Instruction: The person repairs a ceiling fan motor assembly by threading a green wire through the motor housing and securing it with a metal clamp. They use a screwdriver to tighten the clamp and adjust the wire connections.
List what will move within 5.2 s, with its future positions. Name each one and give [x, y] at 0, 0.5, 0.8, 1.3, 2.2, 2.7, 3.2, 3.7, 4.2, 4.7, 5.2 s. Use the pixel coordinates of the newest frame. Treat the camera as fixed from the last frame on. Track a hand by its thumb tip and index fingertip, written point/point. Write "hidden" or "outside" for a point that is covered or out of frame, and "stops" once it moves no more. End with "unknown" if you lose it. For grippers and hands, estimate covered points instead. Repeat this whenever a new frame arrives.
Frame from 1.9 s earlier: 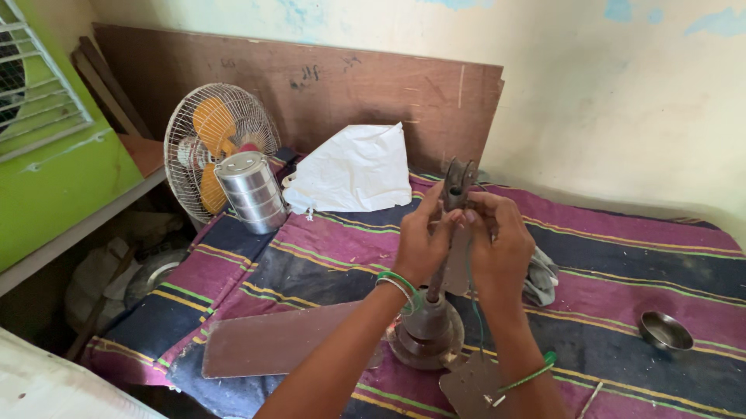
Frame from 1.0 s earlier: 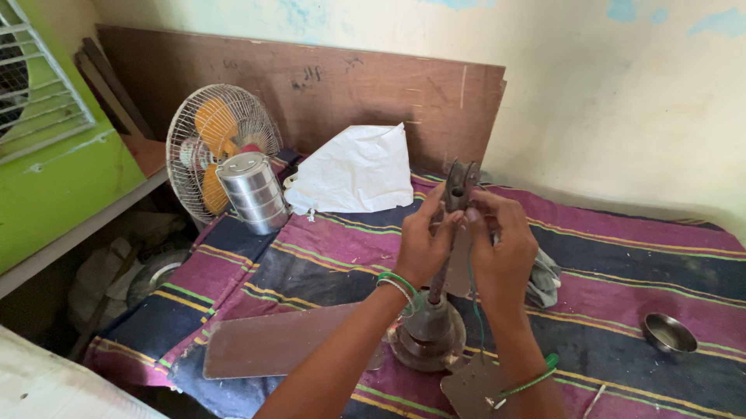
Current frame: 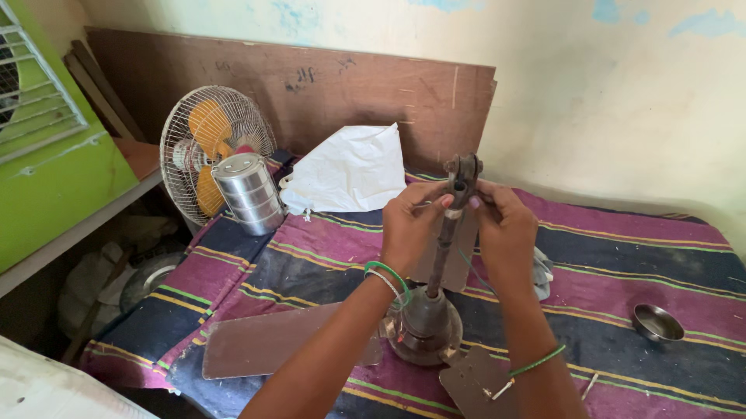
green wire: [471, 265] [472, 296] [467, 294] [465, 295] [462, 286] [464, 290] [463, 291] [466, 287] [467, 286] [470, 287] [474, 278]
left hand: [450, 197]/[450, 180] [473, 185]/[455, 181] [469, 187]/[452, 190] [465, 184]/[455, 189] [472, 182]/[457, 180] [475, 185]/[463, 177] [472, 185]/[457, 183] [470, 189]/[456, 186] [473, 187]/[464, 180] [453, 223]/[456, 188] [456, 227]/[454, 208]
right hand: [475, 201]/[475, 182] [470, 199]/[473, 187] [468, 202]/[473, 190] [471, 200]/[475, 195] [471, 198]/[474, 198] [475, 199]/[478, 197] [466, 203]/[475, 198] [474, 192]/[468, 207] [471, 201]/[478, 197] stops

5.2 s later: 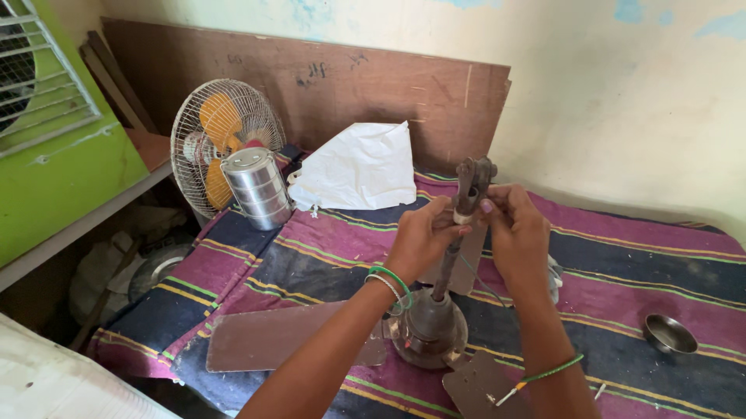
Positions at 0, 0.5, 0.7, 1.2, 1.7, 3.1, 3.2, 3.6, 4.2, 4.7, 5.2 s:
green wire: [480, 283] [475, 294] [477, 294] [481, 292] [478, 295] [485, 293] [486, 294] [486, 289] [491, 296] [488, 300] [483, 290]
cone-shaped metal fan canopy: [431, 317] [431, 317] [431, 317] [431, 317] [431, 317] [431, 317] [431, 317] [435, 312] [447, 293] [441, 309] [440, 311]
left hand: [463, 229]/[462, 209] [458, 227]/[462, 205] [459, 226]/[463, 204] [461, 227]/[464, 205] [469, 207]/[470, 190] [470, 211]/[469, 186] [465, 216]/[463, 189] [440, 316]/[424, 279] [457, 302]/[441, 268] [451, 314]/[438, 279] [448, 312]/[437, 280]

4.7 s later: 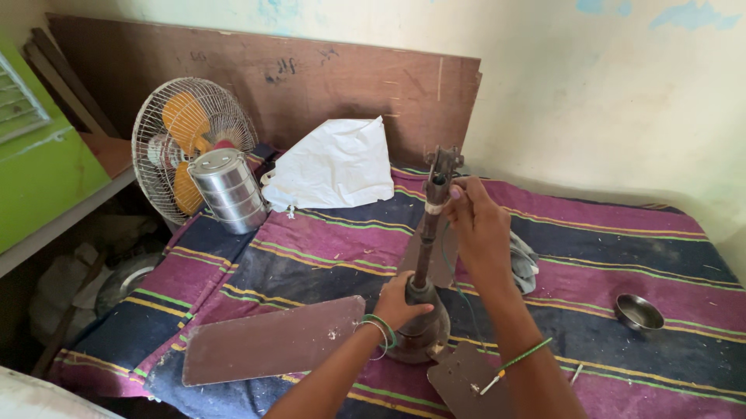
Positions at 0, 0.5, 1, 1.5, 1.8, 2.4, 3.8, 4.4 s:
cone-shaped metal fan canopy: [420, 305] [420, 307] [407, 316] stops
left hand: [430, 309]/[417, 275] [428, 307]/[415, 276] [383, 215]/[388, 207] [439, 193]/[429, 170] [436, 196]/[429, 183] [441, 195]/[430, 181] [438, 196]/[430, 183] [440, 198]/[441, 180]
right hand: [453, 186]/[450, 189] [455, 185]/[452, 189] [447, 198]/[451, 184] [449, 200]/[449, 187] [447, 200]/[449, 183] [444, 201]/[453, 188] [447, 187]/[446, 192] [448, 201]/[449, 189]

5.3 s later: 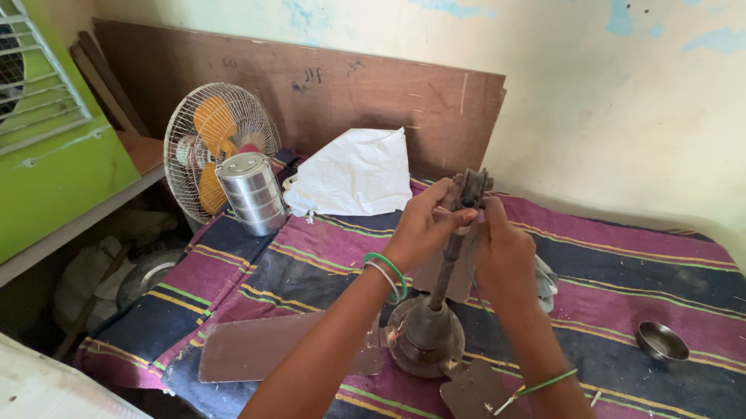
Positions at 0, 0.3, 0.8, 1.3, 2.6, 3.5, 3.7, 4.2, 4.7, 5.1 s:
left hand: [475, 213]/[469, 195] [471, 213]/[467, 194] [474, 214]/[467, 198] [474, 211]/[468, 197] [477, 214]/[464, 201] [485, 210]/[471, 193] [490, 213]/[462, 201] [492, 212]/[458, 197] [477, 210]/[472, 193] [477, 210]/[471, 196]
right hand: [482, 216]/[482, 201] [477, 219]/[480, 209] [480, 215]/[482, 217] [476, 213]/[472, 217] [480, 214]/[484, 207] [479, 216]/[476, 215] [481, 215]/[481, 220] [483, 207]/[475, 213] [478, 216]/[479, 201] [476, 215]/[477, 212]

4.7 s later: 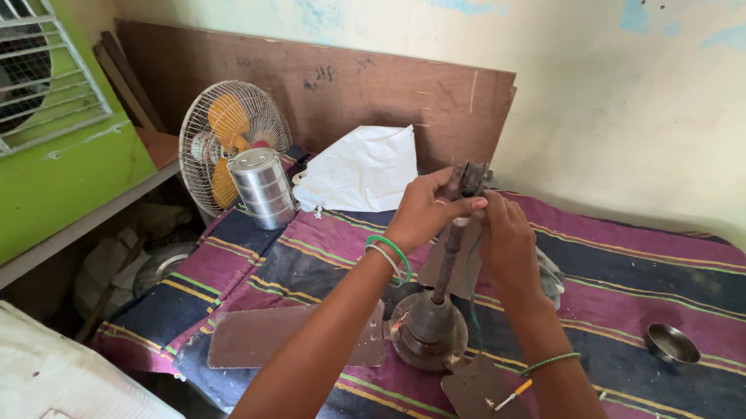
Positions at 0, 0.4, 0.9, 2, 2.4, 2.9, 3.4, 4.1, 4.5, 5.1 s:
ceiling fan downrod and motor assembly: [450, 255] [448, 255] [451, 257] [455, 253] [447, 253] [447, 263] [467, 254] [468, 260] stops
green wire: [472, 291] [477, 294] [479, 288] [476, 296] [476, 299] [489, 247] stops
green-handled screwdriver: [522, 388] [522, 388] [522, 388] [522, 388] [522, 388] [522, 388] [535, 389] [648, 293] [658, 292] [666, 293]
left hand: [482, 204]/[478, 188] [482, 204]/[477, 191] [491, 210]/[478, 193] [481, 215]/[458, 203] [472, 207]/[471, 188] [489, 199]/[472, 193] [489, 200]/[483, 195] [472, 192]/[482, 191] [472, 192]/[480, 189] [479, 197]/[479, 197]
right hand: [484, 211]/[485, 195] [482, 210]/[482, 206] [484, 205]/[487, 208] [489, 204]/[487, 187] [482, 205]/[485, 194] [524, 279]/[516, 270] [513, 389]/[514, 389] [554, 258]/[551, 229] [540, 244]/[529, 220] [550, 240]/[537, 219]

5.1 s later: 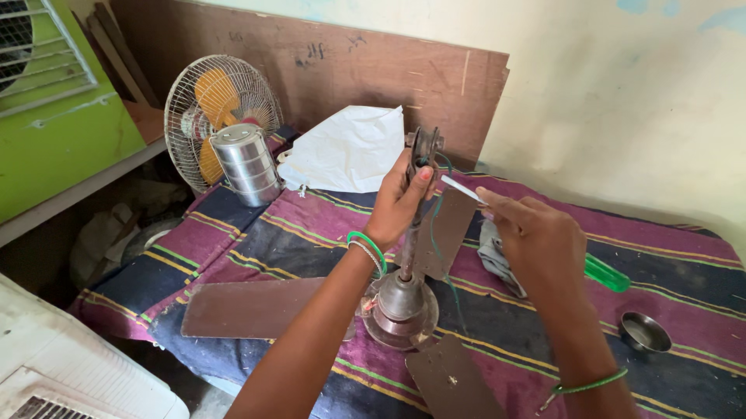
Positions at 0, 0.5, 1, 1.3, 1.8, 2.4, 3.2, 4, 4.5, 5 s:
green wire: [435, 216] [435, 216] [435, 216] [435, 216] [435, 239] [417, 149] [430, 201] stops
green-handled screwdriver: [536, 234] [543, 232] [533, 243] [491, 226] [454, 182] [453, 193] [460, 229] [458, 357] [463, 379] [483, 347]
left hand: [430, 168]/[433, 169] [430, 169]/[435, 170] [434, 168]/[437, 169] [431, 172]/[433, 161] [415, 176]/[409, 164] [430, 182]/[416, 169] [403, 190]/[402, 191] [433, 400]/[426, 400] [431, 368]/[442, 349] [440, 357]/[444, 352]
right hand: [494, 211]/[482, 189] [501, 212]/[484, 189] [499, 216]/[481, 189] [470, 214]/[473, 202] [435, 159]/[444, 148] [447, 160]/[445, 161] [465, 208]/[456, 219] [460, 350]/[454, 346] [478, 407]/[481, 385] [486, 352]/[494, 337]

